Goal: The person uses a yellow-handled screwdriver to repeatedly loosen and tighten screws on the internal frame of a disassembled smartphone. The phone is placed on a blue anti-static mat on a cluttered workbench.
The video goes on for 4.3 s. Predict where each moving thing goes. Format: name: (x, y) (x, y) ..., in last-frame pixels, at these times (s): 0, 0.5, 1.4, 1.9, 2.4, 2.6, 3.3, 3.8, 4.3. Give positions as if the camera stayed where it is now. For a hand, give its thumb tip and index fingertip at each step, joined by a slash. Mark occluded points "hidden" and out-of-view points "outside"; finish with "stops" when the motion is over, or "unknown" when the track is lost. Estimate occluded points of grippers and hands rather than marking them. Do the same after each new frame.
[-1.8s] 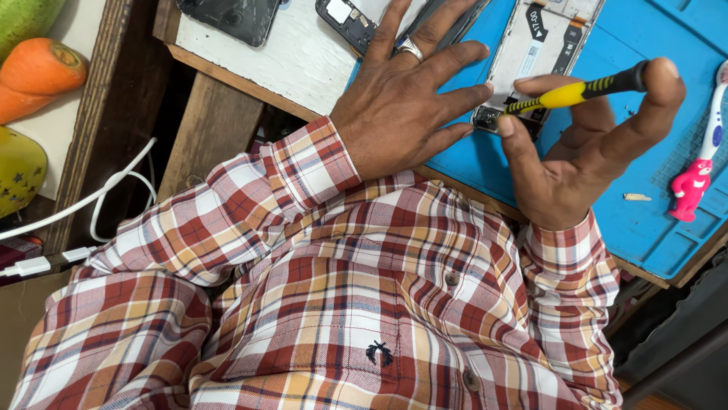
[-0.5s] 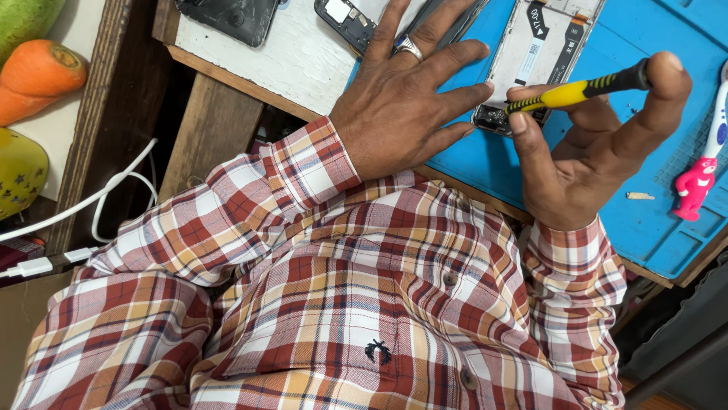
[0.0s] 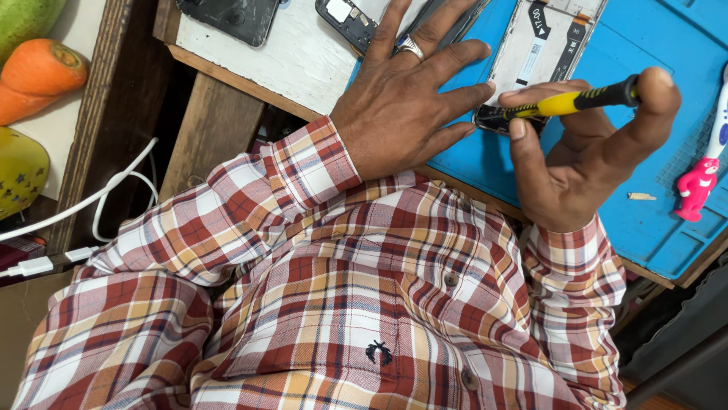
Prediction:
yellow and black screwdriver: (560, 105) (560, 107) (570, 100) (574, 91) (568, 100) (572, 96) (574, 92) (573, 94) (566, 100)
right hand: (515, 128)/(656, 85) (509, 125)/(655, 91) (518, 117)/(656, 92) (517, 116)/(657, 81) (510, 122)/(657, 87) stops

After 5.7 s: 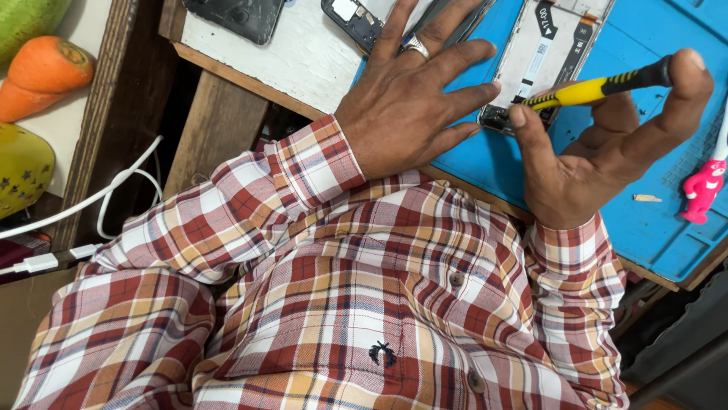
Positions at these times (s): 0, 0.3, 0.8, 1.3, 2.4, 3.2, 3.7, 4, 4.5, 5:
yellow and black screwdriver: (581, 92) (580, 93) (579, 93) (578, 95) (580, 97) (579, 102) (591, 89) (606, 88) (596, 93) (618, 92)
right hand: (516, 115)/(664, 93) (528, 122)/(665, 84) (527, 122)/(660, 86) (528, 120)/(665, 82) (517, 118)/(669, 87) (519, 118)/(674, 86) (535, 113)/(666, 82) (538, 112)/(678, 82) (538, 112)/(676, 88) (541, 114)/(682, 91)

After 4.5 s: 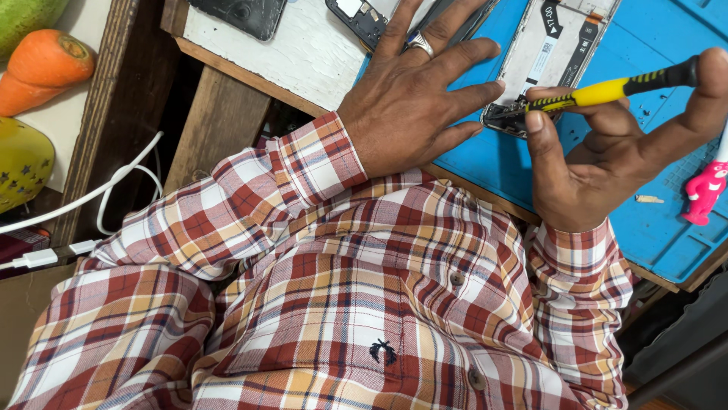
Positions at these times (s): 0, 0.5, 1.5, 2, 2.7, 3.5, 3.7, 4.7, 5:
yellow and black screwdriver: (599, 93) (621, 92) (706, 130) (659, 99) (675, 102) (647, 111) (646, 110) (639, 111) (628, 118)
silver smartphone internal frame: (557, 46) (556, 45) (542, 57) (541, 59) (542, 58) stops
left hand: (471, 129)/(482, 97) (471, 137)/(486, 104) (504, 151)/(512, 123) (490, 134)/(510, 102) (484, 139)/(485, 114) (486, 138)/(476, 111) stops
right hand: (540, 111)/(680, 89) (544, 114)/(686, 92) (645, 167)/(674, 158) (609, 134)/(682, 86) (582, 130)/(689, 117) (581, 129)/outside (579, 122)/outside (572, 130)/(713, 117) (559, 127)/(719, 123)

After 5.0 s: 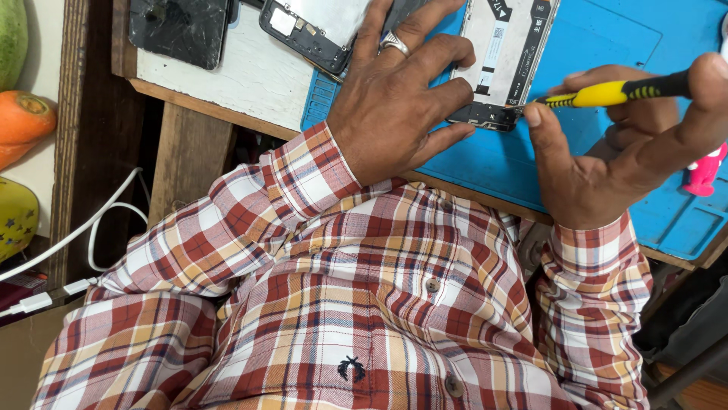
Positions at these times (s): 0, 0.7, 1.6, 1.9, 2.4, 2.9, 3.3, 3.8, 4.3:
yellow and black screwdriver: (599, 95) (579, 106) (597, 99) (591, 101) (591, 100) (572, 113) (582, 117) (579, 116) (630, 100)
silver smartphone internal frame: (505, 39) (506, 56) (514, 57) (512, 60) (510, 62) stops
left hand: (462, 132)/(449, 106) (453, 140)/(450, 113) (449, 145)/(446, 114) (447, 146)/(441, 115) (448, 148)/(439, 119) stops
right hand: (536, 110)/(690, 92) (533, 123)/(673, 95) (546, 123)/(692, 70) (528, 123)/(675, 100) (548, 130)/(721, 54) (528, 138)/(661, 93) (523, 138)/(668, 109) (523, 135)/(673, 104) (559, 133)/outside

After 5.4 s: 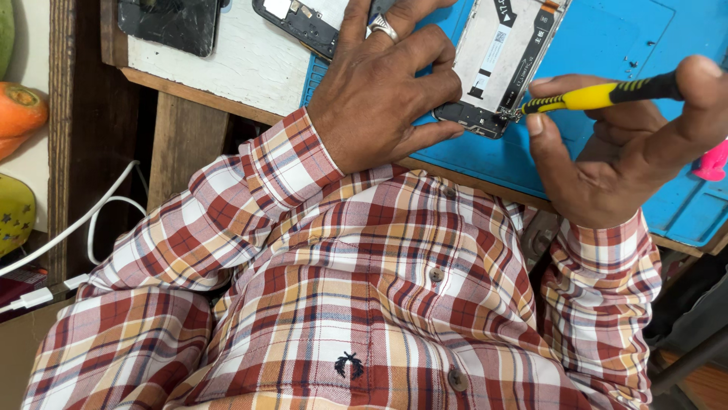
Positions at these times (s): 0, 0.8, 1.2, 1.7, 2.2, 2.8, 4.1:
right hand: (540, 120)/(690, 73) (525, 116)/(680, 68) (527, 115)/(682, 65) (535, 116)/(686, 56) (534, 108)/(698, 46) (527, 109)/(688, 51) (529, 111)/(684, 70)

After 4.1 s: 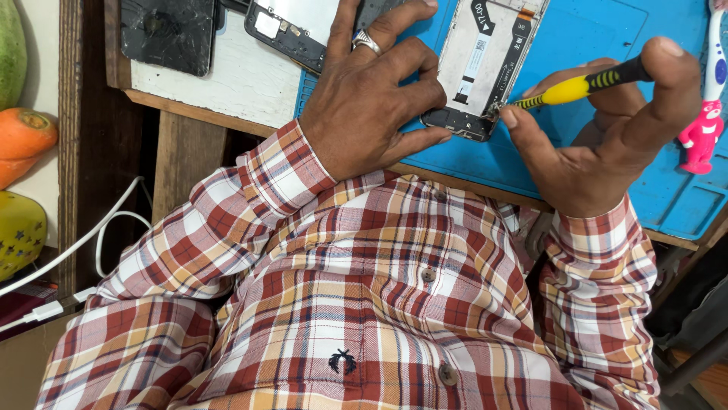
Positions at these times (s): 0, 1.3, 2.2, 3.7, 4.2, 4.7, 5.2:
yellow and black screwdriver: (566, 91) (585, 85) (675, 74) (575, 71) (607, 60) (602, 63) (575, 81)
silver smartphone internal frame: (487, 49) (488, 47) (494, 37) (502, 34) stops
left hand: (438, 137)/(423, 112) (439, 137)/(424, 110) (516, 126)/(510, 116) (435, 132)/(433, 110) stops
right hand: (515, 112)/(649, 66) (526, 107)/(688, 50) (596, 112)/(726, 78) (518, 89)/(656, 41) (553, 104)/(691, 62) (549, 99)/(678, 49) (526, 103)/(657, 50)

